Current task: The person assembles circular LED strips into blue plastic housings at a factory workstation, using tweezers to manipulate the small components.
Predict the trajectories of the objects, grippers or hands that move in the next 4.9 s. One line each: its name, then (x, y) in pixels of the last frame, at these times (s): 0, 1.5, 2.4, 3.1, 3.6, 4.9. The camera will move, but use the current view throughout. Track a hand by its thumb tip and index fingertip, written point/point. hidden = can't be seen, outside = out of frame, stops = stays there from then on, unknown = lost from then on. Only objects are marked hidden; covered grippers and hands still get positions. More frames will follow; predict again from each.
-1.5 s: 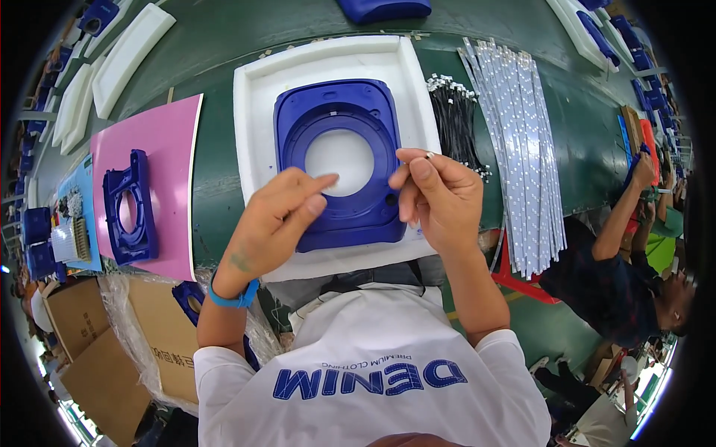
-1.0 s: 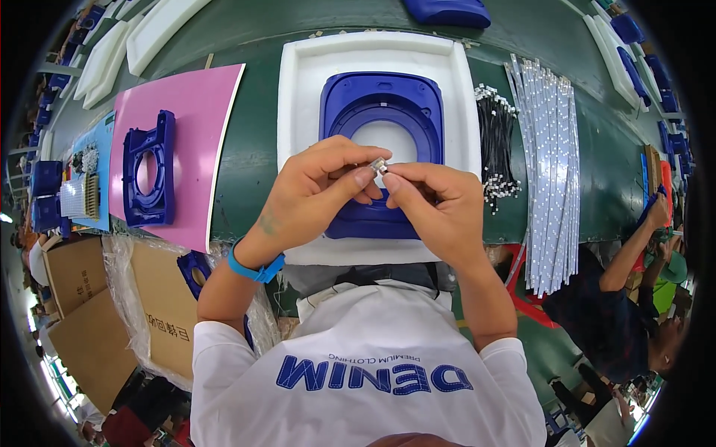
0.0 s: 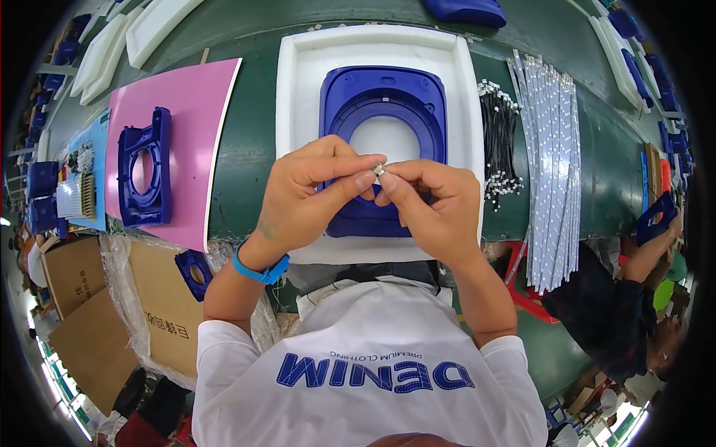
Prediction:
white LED strip: (373, 171) hidden hidden hidden hidden (281, 209)
black wire with white connectors: (385, 174) (391, 134) (397, 140) (387, 134) (381, 128) (404, 48)
left hand: (367, 181)/(382, 161) (356, 176)/(372, 159) (358, 176)/(373, 161) (356, 174)/(370, 159) (356, 134)/(363, 121) (359, 109)/(363, 101)
right hand: (386, 178)/(379, 176) (415, 104)/(406, 91) (410, 115)/(402, 105) (405, 113)/(388, 93) (338, 38)/(361, 64) (288, 293)/(270, 278)

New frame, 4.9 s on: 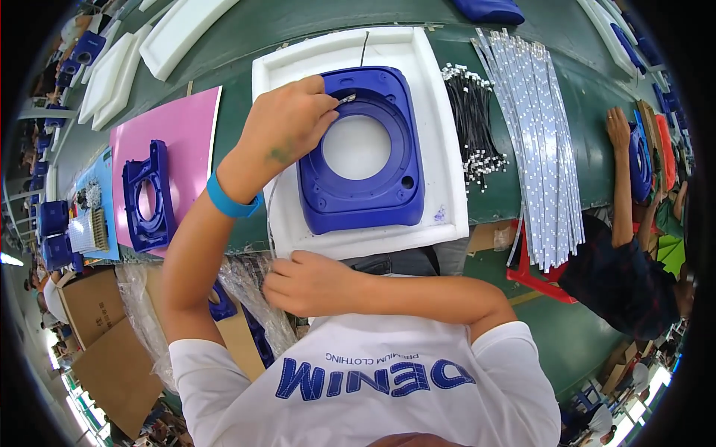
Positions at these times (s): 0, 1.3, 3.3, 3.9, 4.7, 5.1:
blue plastic housing: (357, 149) (355, 148) (354, 148) (345, 142) outside outside
white LED strip: (270, 218) (361, 193) (362, 201) (365, 198) hidden hidden
left hand: (329, 115)/(332, 106) (329, 105)/(337, 84) (361, 123)/(370, 108) (356, 243)/(354, 204) (339, 13)/outside (201, 144)/(173, 125)
right hand: (289, 298)/(269, 284) (420, 127)/(436, 89) (404, 148)/(407, 126) (368, 123)/(360, 94) (397, 168)/(397, 145) (398, 164)/(397, 143)

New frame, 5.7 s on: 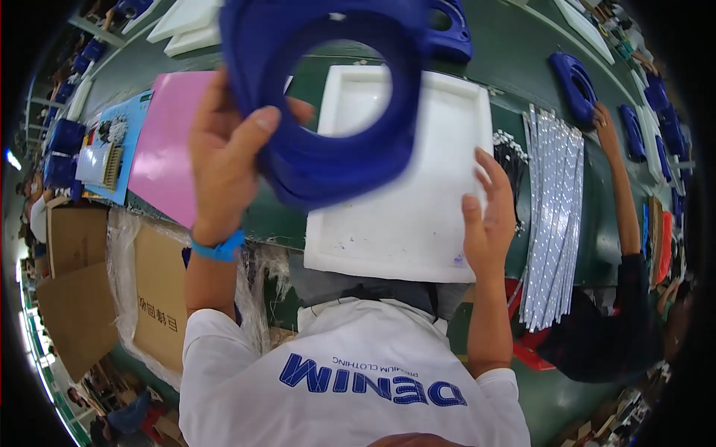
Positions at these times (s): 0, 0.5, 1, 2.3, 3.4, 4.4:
blue plastic housing: (332, 89) (408, 178) (406, 183) stops
white LED strip: hidden hidden hidden hidden (413, 193) (375, 201)
black wire with white connectors: hidden hidden hidden hidden (397, 193) (426, 210)
left hand: (272, 112)/(268, 70) (373, 179)/(360, 133) (396, 140)/(393, 96) (376, 116)/(380, 106) (349, 77)/(371, 44) (377, 205)/(384, 210)
right hand: (469, 191)/(478, 158) (445, 207)/(464, 174) (517, 190)/(522, 190) (519, 180)/(521, 168) (416, 211)/(418, 209) (460, 209)/(455, 202)

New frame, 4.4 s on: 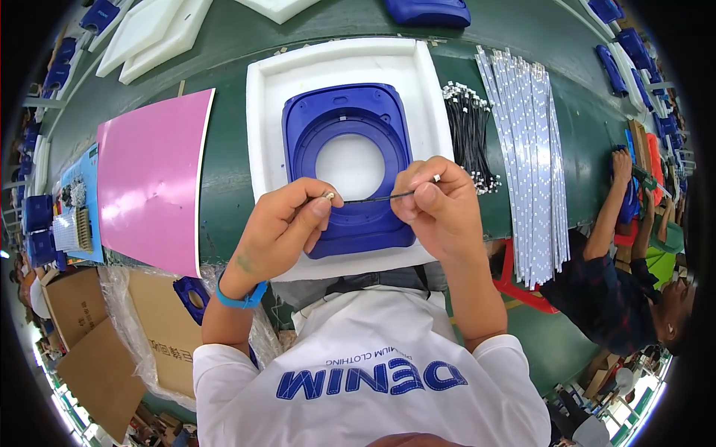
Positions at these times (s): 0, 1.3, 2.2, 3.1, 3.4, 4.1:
white LED strip: (321, 199) (339, 191) (266, 196) (207, 244) hidden hidden
black wire with white connectors: (375, 199) (357, 190) (344, 166) (360, 152) (335, 151) (347, 138)
left hand: (323, 204)/(334, 205) (338, 200)/(352, 180) (302, 172)/(307, 151) (332, 175)/(336, 163) (306, 159)/(309, 148) (318, 158)/(322, 147)
right hand: (414, 188)/(407, 181) (355, 194)/(354, 190) (367, 132)/(361, 125) (366, 125)/(355, 119) (343, 99)/(346, 92) (273, 86)/(315, 93)

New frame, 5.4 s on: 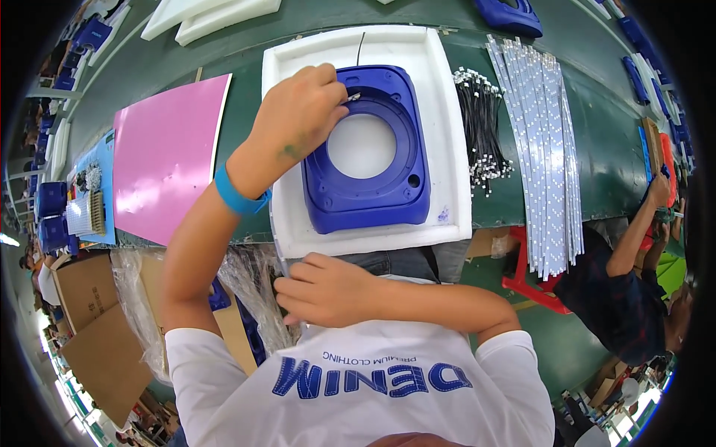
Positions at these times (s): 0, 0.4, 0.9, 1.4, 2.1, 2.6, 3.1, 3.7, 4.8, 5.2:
blue plastic housing: (362, 148) (362, 148) (362, 148) (363, 149) (362, 151) (363, 152) (364, 152) (358, 150) outside outside
white LED strip: (275, 229) (366, 204) (375, 189) (365, 199) (364, 201) (362, 199) (363, 199) (367, 196) hidden hidden
left hand: (337, 108)/(338, 102) (339, 104)/(341, 98) (337, 108)/(342, 102) (358, 100)/(353, 70) (361, 170)/(349, 161) (362, 106)/(373, 96) (367, 114)/(370, 109) (357, 239)/(357, 193) (243, 120)/(241, 114) (216, 231)/(219, 232)
right hand: (298, 314)/(284, 297) (424, 210)/(427, 183) (442, 152)/(461, 114) (424, 144)/(441, 100) (412, 145)/(403, 111) (411, 145)/(411, 122) (407, 149)/(410, 137) (400, 158)/(415, 123) (428, 144)/(427, 132) (418, 140)/(419, 128)

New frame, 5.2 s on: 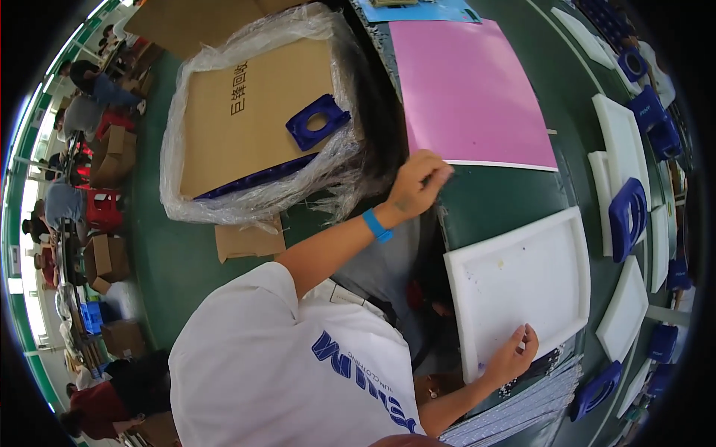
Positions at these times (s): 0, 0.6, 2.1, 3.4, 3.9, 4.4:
blue plastic housing: (317, 122) (322, 123) (533, 304) (526, 306) stops
black wire with white connectors: hidden hidden hidden hidden (535, 366) (545, 403)
left hand: (441, 170)/(438, 171) (330, 144)/(326, 132) (538, 267)/(577, 241) (554, 273)/(566, 265) stops
right hand: (524, 331)/(528, 328) (532, 338)/(536, 341) (540, 344)/(543, 337) (539, 374)/(531, 378) (535, 367)/(538, 370) (549, 414)/(551, 411)

